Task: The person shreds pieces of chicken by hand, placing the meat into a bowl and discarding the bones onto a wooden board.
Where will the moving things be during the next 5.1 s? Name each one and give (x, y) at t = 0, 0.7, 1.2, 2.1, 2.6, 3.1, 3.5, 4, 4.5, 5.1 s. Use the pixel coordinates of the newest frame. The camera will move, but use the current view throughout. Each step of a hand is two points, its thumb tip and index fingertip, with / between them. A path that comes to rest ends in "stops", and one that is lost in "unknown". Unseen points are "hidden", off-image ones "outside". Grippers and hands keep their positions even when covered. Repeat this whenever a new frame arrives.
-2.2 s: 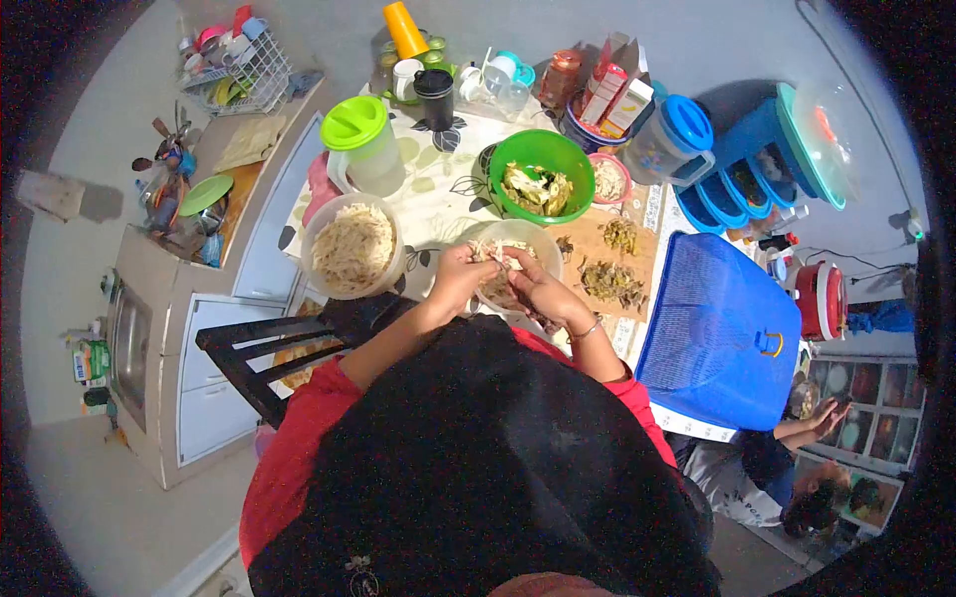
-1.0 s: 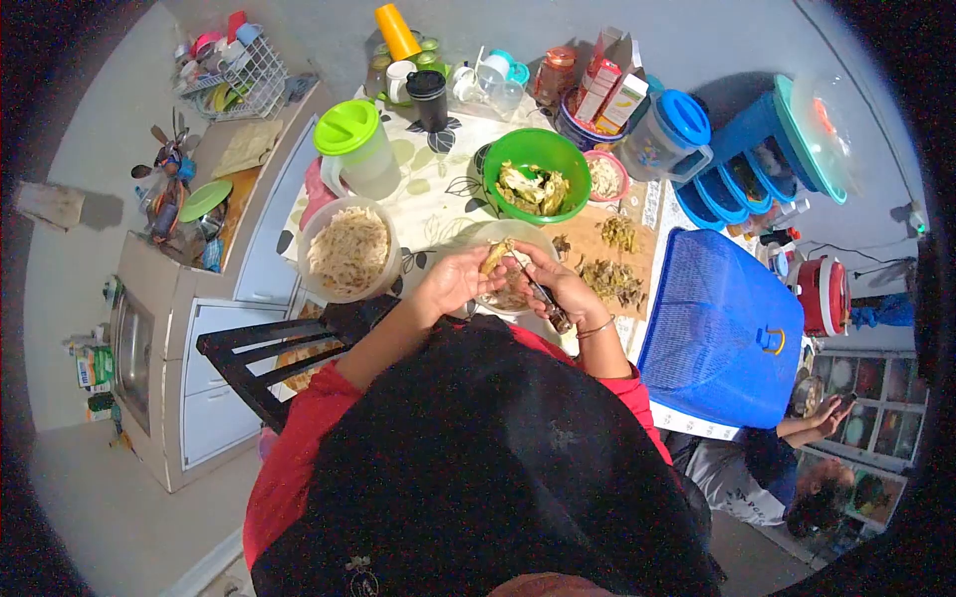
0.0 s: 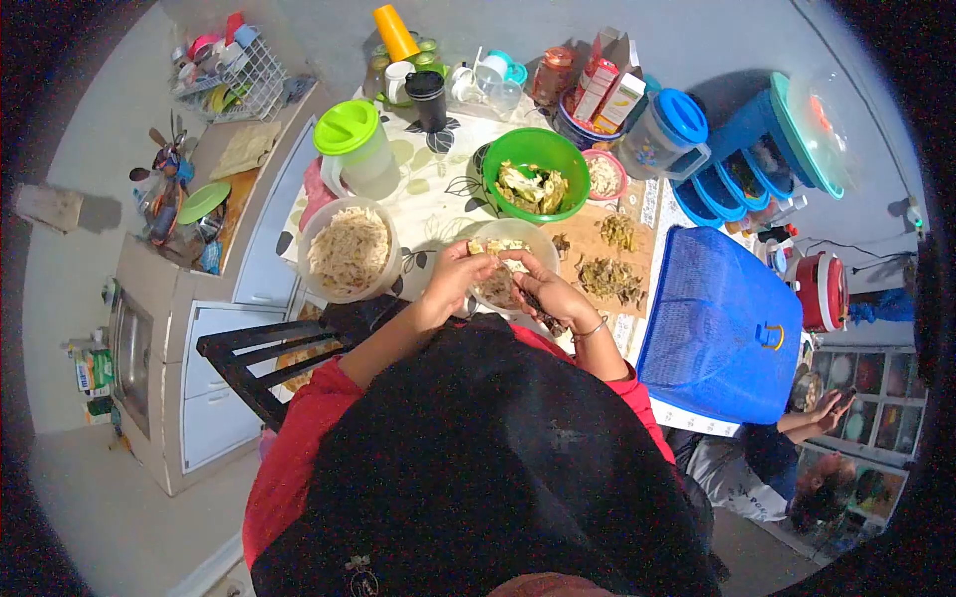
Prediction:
small bony chicken piece: (485, 249) (486, 249) (488, 249) (492, 256) (502, 252) (502, 254) (502, 259) stops
right hand: (517, 275)/(503, 260) (510, 268)/(497, 250) (517, 270)/(500, 251) (526, 276)/(522, 269) (525, 278)/(514, 256) (516, 276)/(509, 257) (517, 281)/(512, 262) (530, 277)/(517, 260) (516, 279)/(507, 254) (531, 272)/(520, 252)

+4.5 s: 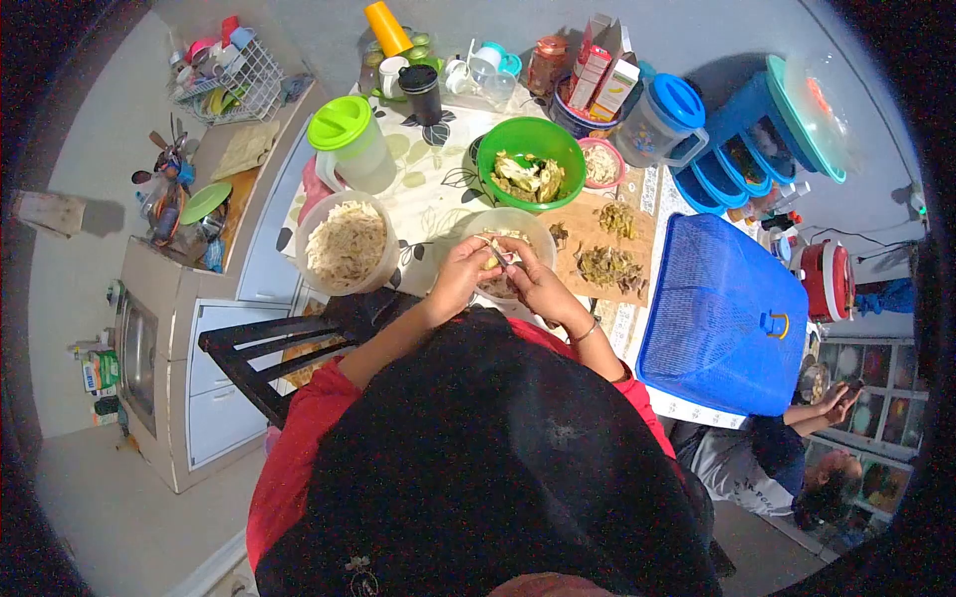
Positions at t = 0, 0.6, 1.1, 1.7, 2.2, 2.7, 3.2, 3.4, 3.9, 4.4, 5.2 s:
small dark-handled knife: (514, 282) (533, 291) (523, 299) (525, 293) (524, 297) (519, 295) (535, 291) (532, 293) (520, 297) stops
small bony chicken piece: (494, 255) (493, 253) (488, 243) (490, 250) (488, 243) (490, 243) (473, 232) (473, 232) (495, 248) stops
left hand: (489, 248)/(501, 239) (487, 244)/(499, 240) (482, 247)/(490, 227) (493, 249)/(505, 234) (484, 240)/(491, 223) (488, 242)/(493, 224) (476, 234)/(479, 221) (478, 235)/(481, 219) (482, 238)/(484, 233) (490, 245)/(494, 244) (485, 246)/(488, 243)
right hand: (509, 267)/(499, 241) (523, 259)/(513, 240) (508, 270)/(496, 248) (514, 268)/(501, 249) (507, 268)/(496, 246) (506, 266)/(496, 249) (524, 255)/(515, 240) (522, 263)/(513, 250) (507, 265)/(498, 244) stops

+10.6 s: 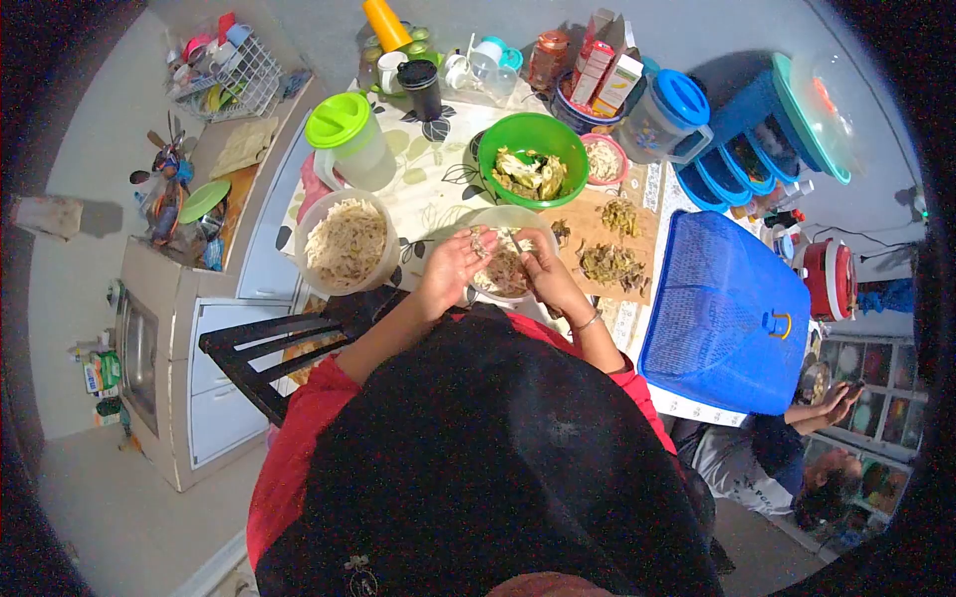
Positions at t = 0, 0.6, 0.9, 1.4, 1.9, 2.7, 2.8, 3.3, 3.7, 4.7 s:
small dark-handled knife: (535, 290) (555, 312) (590, 300) (630, 285) (638, 267) (631, 286) (629, 286) (627, 281) (613, 284) (526, 275)
chicken piece with yellow skin: (512, 166) (512, 166) (512, 166) (512, 166) (512, 166) (536, 144) (534, 150) (530, 164) (524, 134) (482, 233)
left hand: (470, 234)/(487, 229) (487, 237)/(510, 237) (507, 247)/(515, 246) (517, 265)/(516, 266) (516, 230)/(521, 227) (542, 158)/(534, 142) (540, 146)/(533, 138) (518, 162)/(529, 153) (522, 145)/(517, 124) (493, 233)/(499, 219)
right hand: (523, 255)/(515, 231) (541, 269)/(540, 247) (623, 274)/(633, 261) (633, 279)/(641, 269) (644, 265)/(649, 258) (629, 305)/(626, 297) (627, 304)/(624, 296) (627, 299)/(624, 292) (615, 269)/(608, 263) (516, 253)/(502, 234)

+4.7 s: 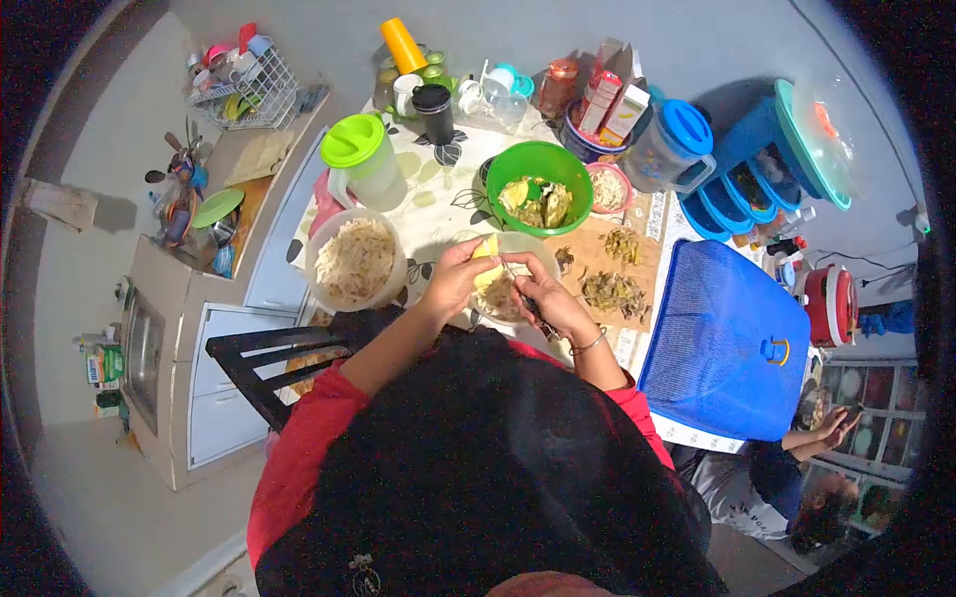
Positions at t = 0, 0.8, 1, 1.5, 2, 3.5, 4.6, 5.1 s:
small dark-handled knife: (527, 301) (537, 318) stops
chicken piece with yellow skin: (487, 260) (490, 282) stops
left hand: (497, 260)/(504, 246) (500, 275)/(506, 262) (498, 276)/(504, 264) stops
right hand: (518, 280)/(506, 261) (528, 295)/(516, 275) (526, 291)/(518, 273) (525, 289)/(518, 269) (524, 295)/(514, 276) (527, 295)/(515, 278) stops

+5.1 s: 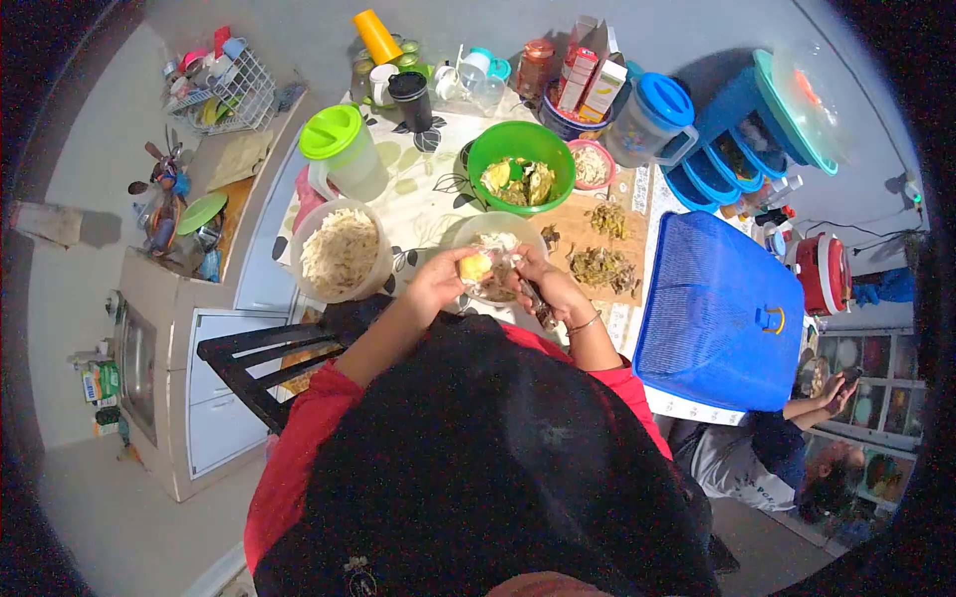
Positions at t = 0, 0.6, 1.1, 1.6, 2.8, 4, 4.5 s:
right hand: (516, 266)/(506, 256) (500, 281)/(489, 266) (499, 278)/(492, 263) (503, 273)/(496, 257) (513, 271)/(505, 257) stops

